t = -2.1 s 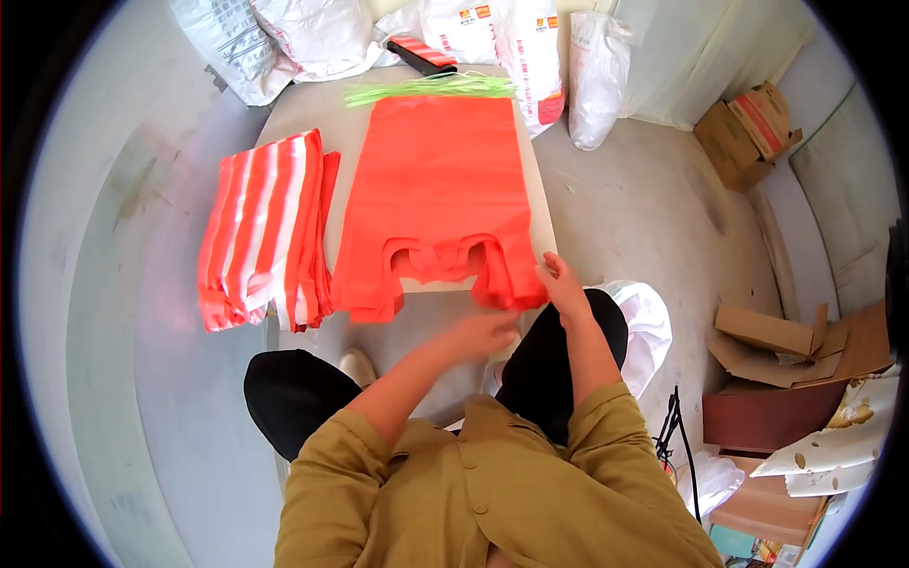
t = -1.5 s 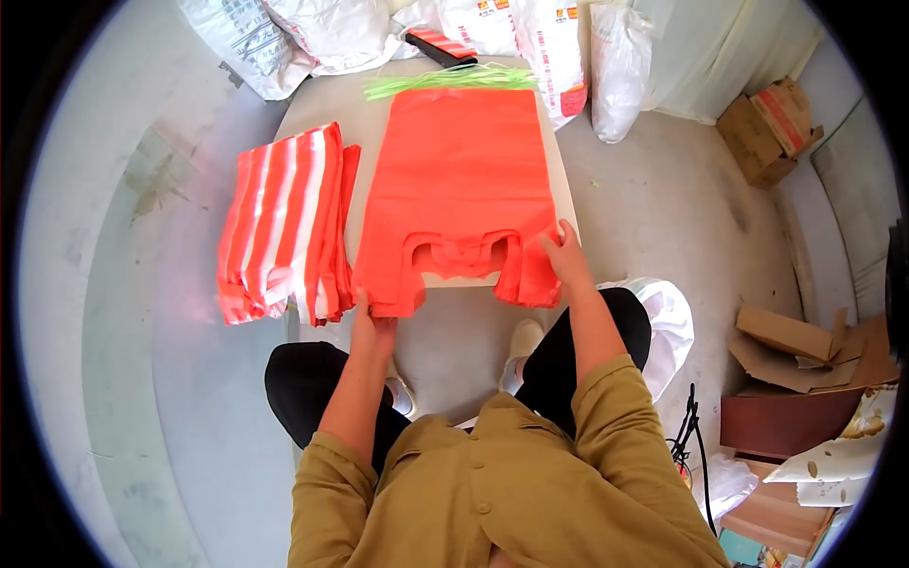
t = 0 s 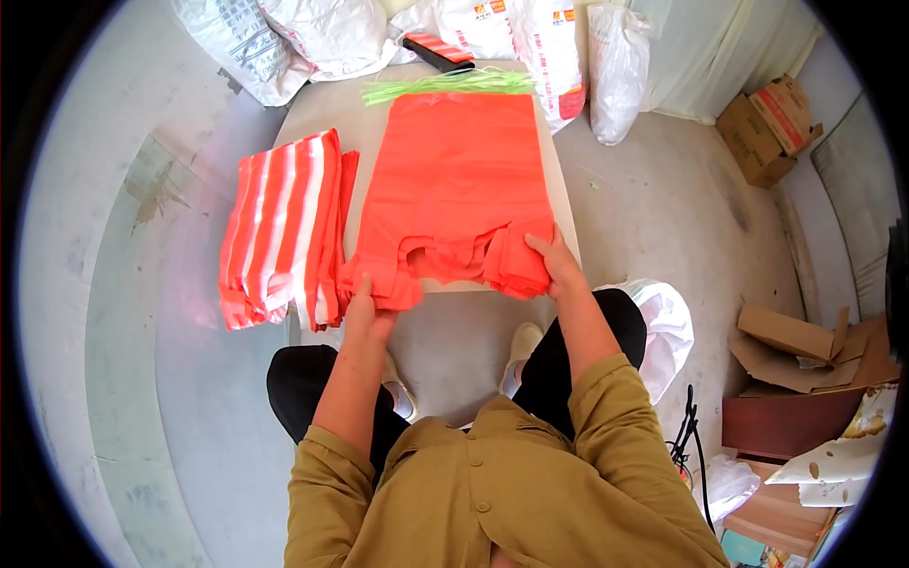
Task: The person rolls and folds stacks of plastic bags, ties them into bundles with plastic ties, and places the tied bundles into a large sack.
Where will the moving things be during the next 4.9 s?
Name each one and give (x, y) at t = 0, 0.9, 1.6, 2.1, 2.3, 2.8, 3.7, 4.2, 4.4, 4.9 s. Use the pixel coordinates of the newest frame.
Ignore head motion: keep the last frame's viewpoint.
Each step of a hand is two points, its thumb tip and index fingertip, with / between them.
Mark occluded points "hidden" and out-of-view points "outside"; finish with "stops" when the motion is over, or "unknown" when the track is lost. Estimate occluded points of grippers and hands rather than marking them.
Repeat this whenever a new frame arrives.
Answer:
left hand: (366, 272)/(372, 265) (349, 258)/(352, 258) (384, 236)/(355, 236) (386, 231)/(369, 239) (389, 228)/(367, 233) (376, 215)/(382, 224) (390, 243)/(384, 246) (353, 217)/(356, 221) (364, 236)/(367, 237) (386, 281)/(388, 280)
right hand: (526, 234)/(539, 218) (534, 266)/(548, 248) (532, 265)/(551, 247) (529, 263)/(548, 244) (529, 261)/(548, 241) (528, 262)/(547, 242) (531, 258)/(543, 236) (541, 217)/(553, 200) (542, 245)/(554, 222) (560, 272)/(571, 248)

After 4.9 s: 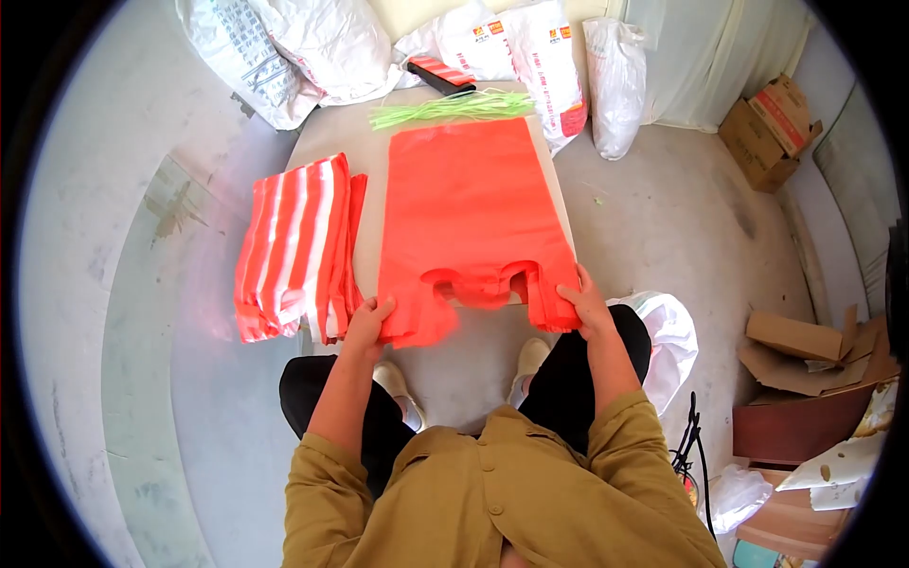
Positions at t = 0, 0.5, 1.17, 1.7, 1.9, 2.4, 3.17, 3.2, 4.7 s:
left hand: (392, 297)/(395, 296) (396, 306)/(386, 311) (432, 310)/(425, 272) (343, 343)/(338, 319) (310, 385)/(306, 376) (394, 445)/(396, 432) (392, 430)/(386, 415) (390, 428)/(386, 415) (363, 317)/(364, 309)
right hand: (557, 286)/(570, 263) (485, 289)/(490, 255) (443, 285)/(445, 251) (454, 320)/(444, 284) (496, 327)/(488, 297) (596, 286)/(602, 270) (593, 280)/(600, 269) (593, 280)/(600, 269) (520, 295)/(524, 276)

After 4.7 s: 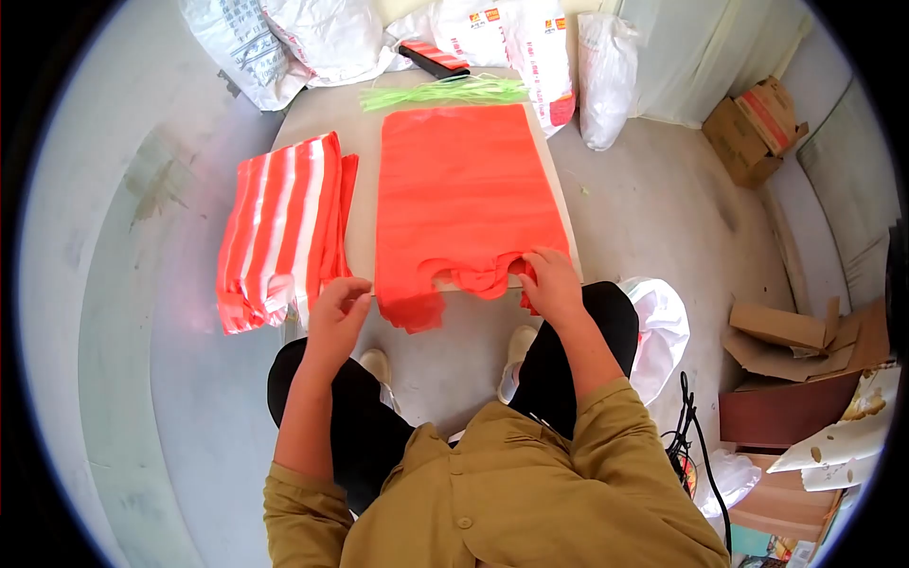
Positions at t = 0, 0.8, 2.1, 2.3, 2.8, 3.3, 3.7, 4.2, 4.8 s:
left hand: (363, 300)/(364, 291) (402, 314)/(402, 301) (467, 277)/(465, 265) (466, 280)/(465, 268) (463, 280)/(468, 265) (462, 286)/(461, 271) (418, 282)/(417, 269) (371, 293)/(373, 284) (263, 311)/(269, 308)
right hand: (524, 277)/(527, 257) (493, 280)/(488, 265) (489, 254)/(487, 247) (490, 252)/(486, 247) (479, 275)/(473, 252) (478, 276)/(468, 261) (474, 282)/(469, 271) (464, 279)/(466, 270) (451, 407)/(436, 393)

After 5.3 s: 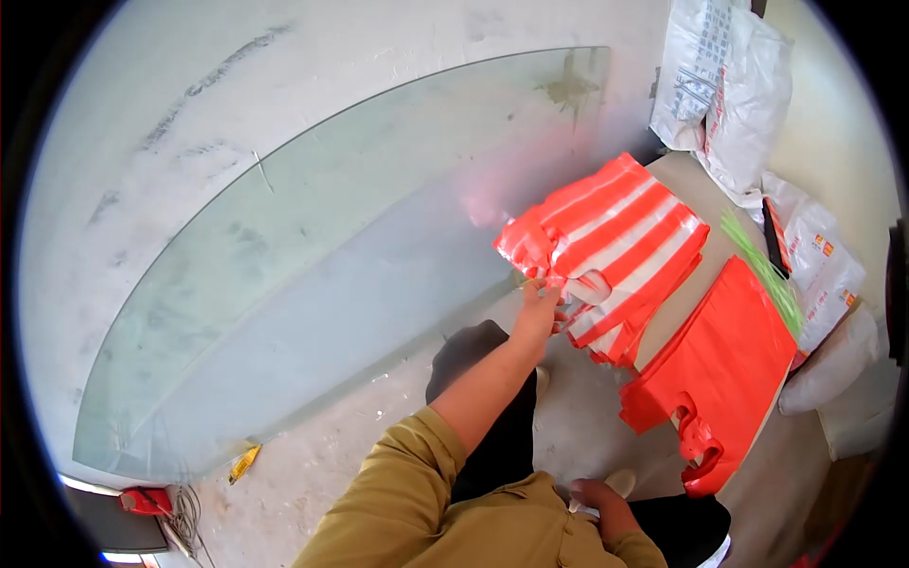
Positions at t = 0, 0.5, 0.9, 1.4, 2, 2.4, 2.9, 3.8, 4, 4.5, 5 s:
left hand: (555, 286)/(548, 282) (556, 284)/(548, 279) (555, 281)/(548, 280) (562, 282)/(557, 282) (647, 291)/(637, 292) (713, 308)/(688, 289) (711, 342)/(701, 319) (733, 401)/(758, 375) (729, 402)/(751, 376) (732, 376)/(748, 358) (725, 366)/(724, 345)
right hand: (566, 495)/(569, 483) (569, 493)/(571, 486) (568, 489)/(571, 484) (566, 489)/(569, 480) (585, 481)/(583, 464) (761, 442)/(775, 432) (757, 420)/(770, 418) (770, 362)/(781, 339) (753, 347)/(762, 327) (768, 357)/(772, 343) (755, 407)/(763, 391)

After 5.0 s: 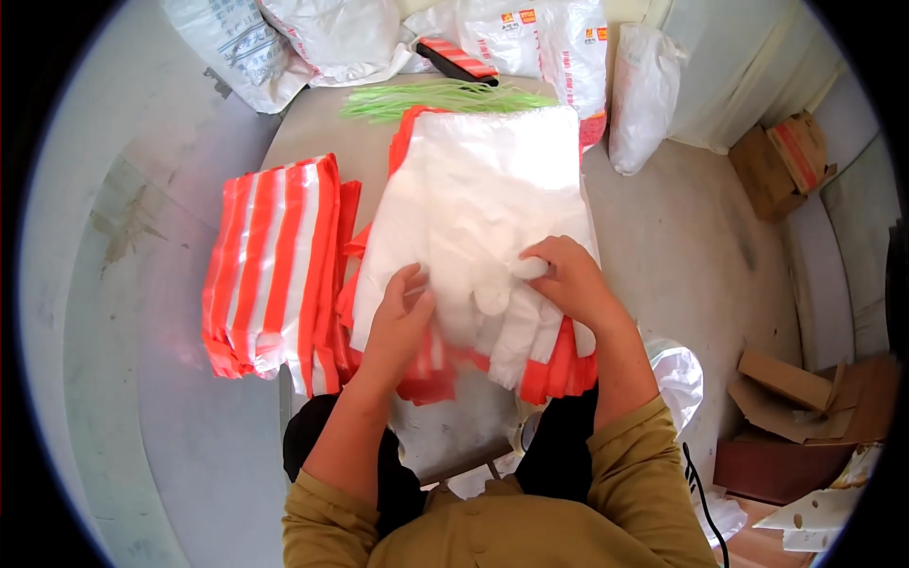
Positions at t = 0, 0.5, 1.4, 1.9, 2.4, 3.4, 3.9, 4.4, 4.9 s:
left hand: (429, 294)/(417, 265) (430, 278)/(419, 254) (435, 320)/(413, 268) (455, 246)/(457, 226) (483, 259)/(492, 229) (481, 283)/(496, 254) (483, 263)/(482, 241) (483, 264)/(482, 241) (474, 299)/(496, 287)
right hand: (532, 277)/(526, 250) (543, 236)/(538, 228) (528, 297)/(516, 287) (527, 307)/(515, 300) (531, 306)/(520, 300) (586, 251)/(587, 227) (591, 235)/(597, 212) (576, 260)/(594, 223) (606, 283)/(584, 277)

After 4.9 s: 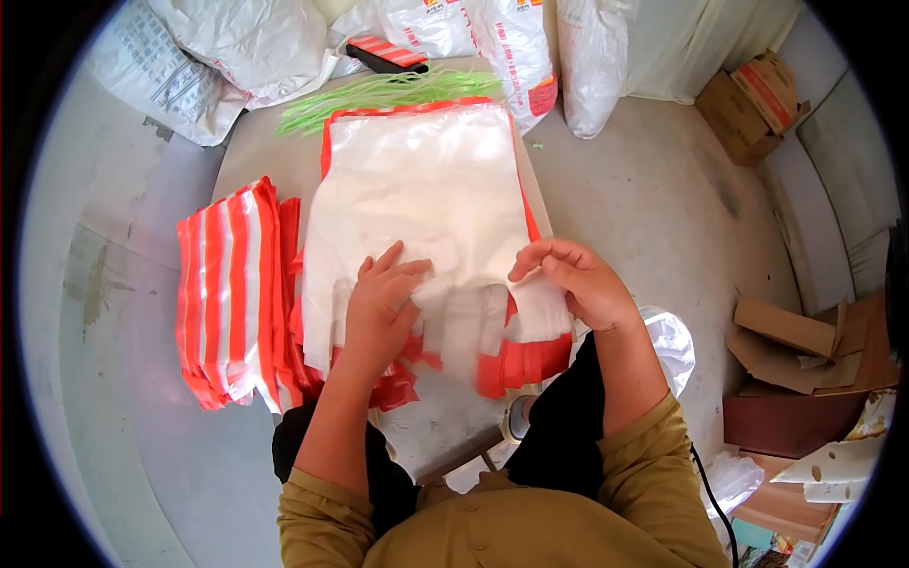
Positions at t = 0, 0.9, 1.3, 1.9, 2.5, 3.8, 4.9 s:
stack of white plastic bags: (423, 227) (420, 225) (417, 226) (419, 228) (413, 228) (414, 228) (404, 239)
left hand: (404, 301)/(424, 285) (414, 307)/(424, 295) (413, 304)/(423, 294) (418, 303)/(426, 293) (426, 279)/(421, 272) (385, 310)/(398, 280) (366, 336)/(378, 315)
right hand: (538, 264)/(515, 260) (444, 238)/(424, 235) (475, 239)/(462, 233) (467, 257)/(463, 237) (465, 300)/(448, 282) (476, 291)/(451, 278) (458, 318)/(442, 308)

